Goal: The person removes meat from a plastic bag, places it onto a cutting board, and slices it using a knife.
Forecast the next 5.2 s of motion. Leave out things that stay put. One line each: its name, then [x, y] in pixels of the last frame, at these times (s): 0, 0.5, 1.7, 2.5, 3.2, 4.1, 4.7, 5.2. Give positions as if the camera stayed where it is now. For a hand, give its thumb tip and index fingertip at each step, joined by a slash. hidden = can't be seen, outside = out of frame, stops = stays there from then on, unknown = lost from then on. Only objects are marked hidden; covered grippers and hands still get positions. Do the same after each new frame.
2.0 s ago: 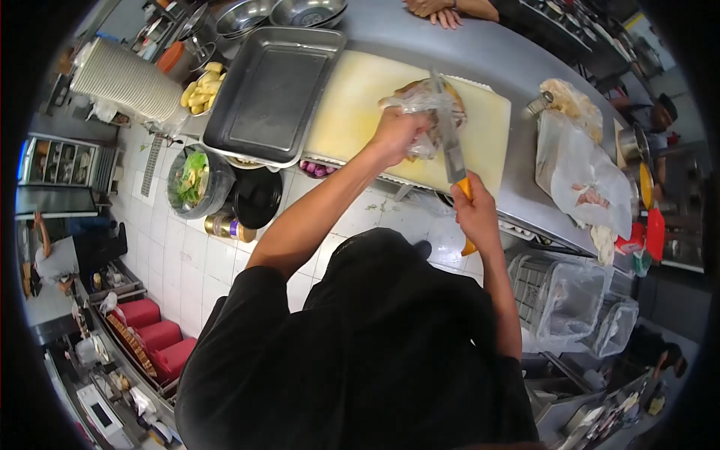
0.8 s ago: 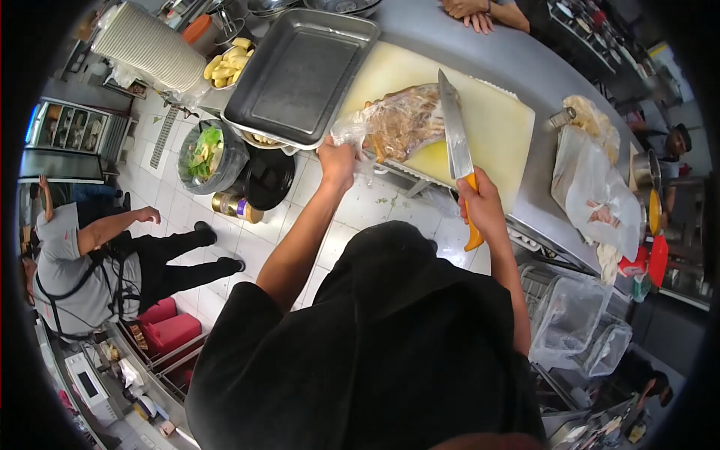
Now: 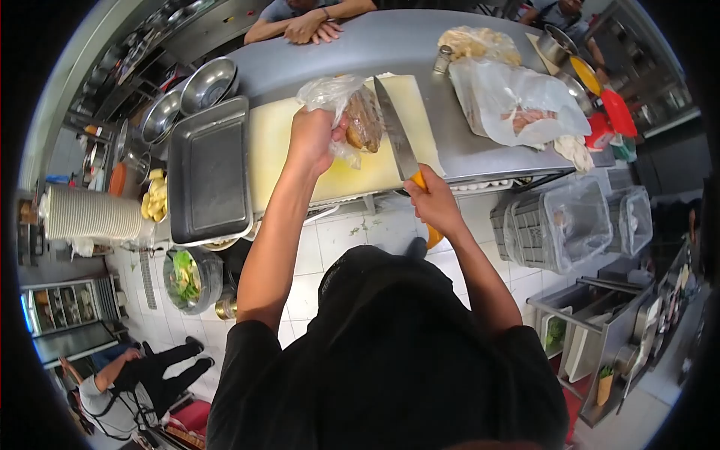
long knife with yellow handle: [406, 163] [451, 147] [440, 149] [440, 188] [468, 199] [453, 210] [454, 182] [451, 180]
slab of pork belly: [361, 118] [415, 113] [359, 109] [371, 137] [377, 130] [371, 140] [364, 142] [364, 142]
clear plastic bag: [335, 101] [400, 86] [367, 127] [393, 118] [268, 159] [330, 210] [213, 231] [176, 302]
left hand: [337, 110]/[345, 102] [391, 79]/[401, 74] [354, 140]/[367, 117] [403, 97]/[405, 92] [233, 168]/[231, 154] [304, 228]/[311, 211] [186, 240]/[189, 230] [174, 317]/[172, 316]
right hand: [410, 184]/[413, 169] [452, 166]/[459, 150] [447, 171]/[448, 148] [456, 210]/[454, 187] [480, 230]/[478, 211] [455, 239]/[457, 226] [457, 208]/[456, 196] [456, 201]/[454, 195]

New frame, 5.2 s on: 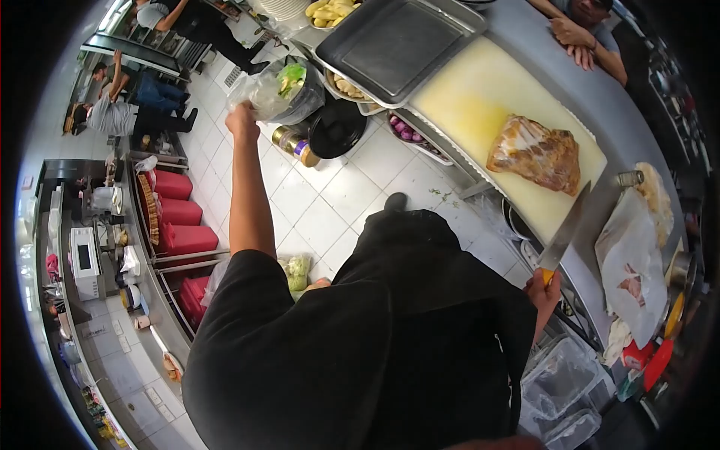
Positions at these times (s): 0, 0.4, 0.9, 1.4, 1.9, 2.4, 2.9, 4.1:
long knife with yellow handle: [554, 253] [563, 243] [562, 242] [555, 246] [546, 253] stops
slab of pork belly: [536, 154] [536, 154] [536, 154] [536, 154] [539, 156] [561, 138] [545, 122] [516, 157]
clear plastic bag: [263, 93] [261, 90] [268, 80] hidden hidden hidden hidden hidden
left hand: [249, 102]/[247, 101] [253, 88]/[252, 91] [262, 67]/[257, 69] [421, 140]/[437, 121] [525, 144]/[519, 140] [554, 116]/[552, 106] [538, 98]/[536, 97] [475, 148]/[496, 130]
right hand: [540, 269]/[543, 264] [538, 264]/[545, 260] [539, 260]/[542, 260] [530, 258]/[539, 256] [531, 269]/[540, 259] [529, 268]/[541, 257] [528, 267]/[541, 258] [525, 262]/[539, 259]

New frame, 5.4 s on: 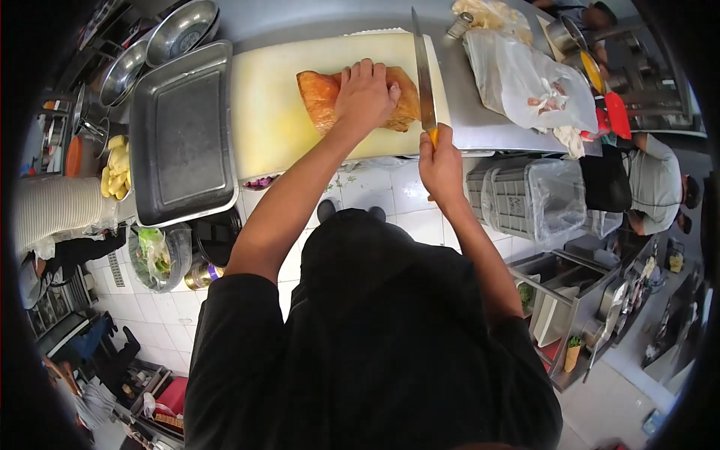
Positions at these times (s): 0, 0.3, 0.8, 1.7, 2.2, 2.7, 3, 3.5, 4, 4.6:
long knife with yellow handle: [428, 110] [426, 102] [424, 130] [418, 109] [456, 123] [464, 149] [451, 156] [450, 147] [442, 152] [432, 137]
slab of pork belly: [357, 100] [358, 100] [356, 99] [356, 99] [356, 98] [363, 98] [361, 92] [386, 101] [384, 108] [384, 106]
left hand: [395, 85]/[380, 70] [395, 85]/[378, 69] [395, 87]/[377, 72] [394, 87]/[379, 71] [394, 86]/[376, 68] [360, 121]/[356, 69] [371, 113]/[334, 72] [402, 125]/[351, 102] [391, 72]/[382, 60] [390, 74]/[380, 60]
right hand: [426, 138]/[436, 132] [421, 128]/[432, 120] [423, 155]/[432, 154] [418, 132]/[430, 126] [455, 139]/[466, 133] [464, 166]/[464, 167] [453, 178]/[455, 169] [451, 172]/[459, 149] [446, 182]/[453, 145] [437, 170]/[442, 126]

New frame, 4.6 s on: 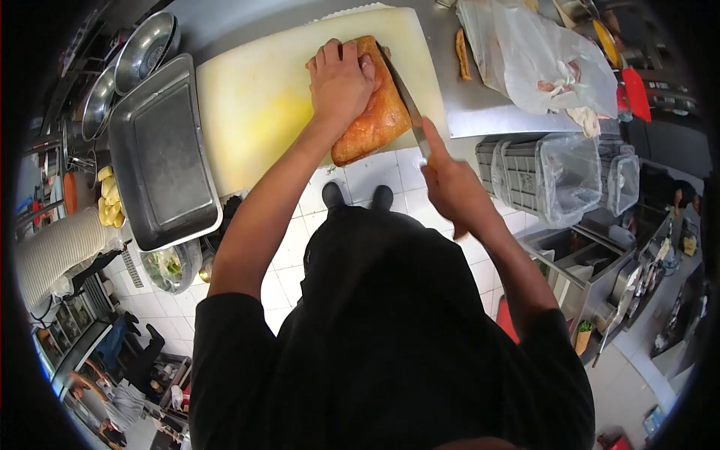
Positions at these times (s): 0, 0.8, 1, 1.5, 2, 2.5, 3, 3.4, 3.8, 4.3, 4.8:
long knife with yellow handle: [420, 133] [414, 127] [416, 117] [472, 152] [458, 168] [419, 122] [404, 96] [418, 139] [400, 95] [415, 131] [427, 158]
slab of pork belly: [361, 101] [362, 101] [363, 100] [359, 103] [324, 90] [331, 105] stops
small brown meat scrap: [386, 53] [386, 53] [394, 53] [427, 56] [455, 61] stops
left hand: [367, 60]/[354, 45] [365, 58]/[350, 42] [361, 56]/[348, 40] [383, 100]/[391, 79] [344, 59]/[320, 53] [353, 68]/[340, 63] [354, 69]/[344, 65] stops
right hand: [428, 171]/[430, 119] [421, 167]/[420, 115] [424, 141]/[426, 94] [469, 172]/[485, 136] [458, 196]/[470, 155] [422, 154]/[434, 143] [406, 133]/[419, 123] [421, 175]/[431, 168] [406, 135]/[419, 130] [419, 164]/[432, 158] [429, 189]/[442, 183]

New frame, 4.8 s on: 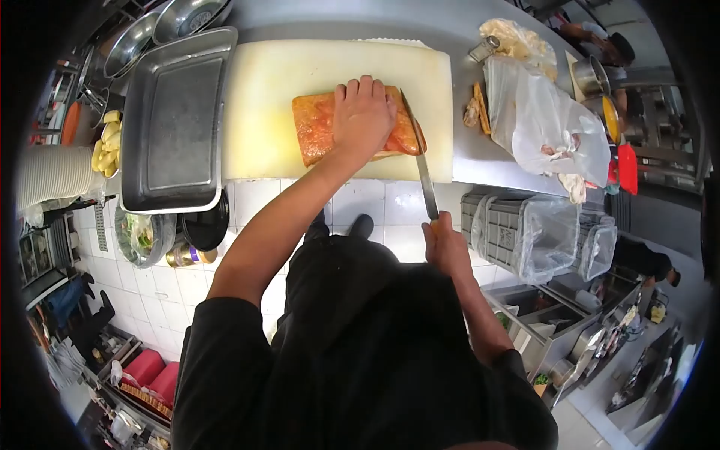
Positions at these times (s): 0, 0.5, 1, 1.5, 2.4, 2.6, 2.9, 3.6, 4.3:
long knife with yellow handle: [429, 193] [425, 174] [427, 197] [466, 183] [420, 151] [429, 170] [429, 185] [417, 162] [417, 156]
slab of pork belly: [356, 124] [354, 125] [355, 125] [358, 124] [372, 127] stops
pale pink slice of pork: [420, 133] [420, 133] [420, 133] [464, 124] [466, 130] stops
left hand: [388, 99]/[378, 92] [389, 98]/[379, 91] [389, 99]/[378, 86] [382, 123]/[369, 73] [381, 126]/[329, 116] [386, 111]/[350, 83] [390, 101]/[367, 75] stops
right hand: [424, 223]/[437, 220] [422, 197]/[435, 191] [422, 211]/[434, 206] [457, 206]/[469, 202] [418, 168]/[430, 149] [429, 193]/[442, 161] [429, 215]/[439, 176] [413, 192]/[427, 148] [417, 205]/[425, 157]

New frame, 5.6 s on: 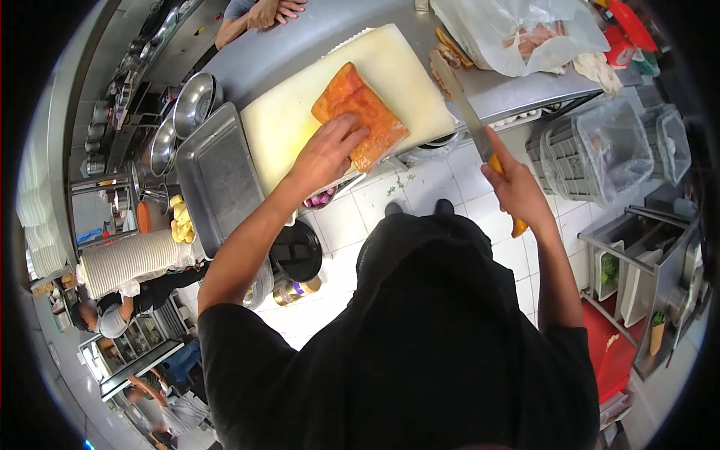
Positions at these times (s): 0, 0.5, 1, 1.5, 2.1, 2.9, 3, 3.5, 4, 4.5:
long knife with yellow handle: [481, 142] [469, 150] [466, 156] [464, 156] [460, 159] [458, 161] [457, 161] [459, 163] [423, 151] [398, 142]
slab of pork belly: [359, 116] [362, 83] [363, 83] [362, 83] [364, 83] [352, 45] [350, 45] [366, 70] [366, 79] [367, 79]
left hand: [343, 158]/[367, 130] [391, 101]/[382, 75] [342, 101]/[343, 90] [343, 100]/[343, 91] [365, 111]/[364, 52] [341, 41]/[348, 44] [340, 36]/[344, 41] [364, 79]/[367, 50] [318, 82]/[305, 70] [325, 74]/[318, 65]
right hand: [486, 169]/[489, 129] [480, 183]/[480, 142] [476, 190]/[477, 146] [474, 192]/[476, 147] [469, 193]/[470, 149] [461, 199]/[469, 156] [461, 199]/[469, 157] [463, 198]/[471, 155] [438, 185]/[434, 135] [407, 165]/[402, 119]

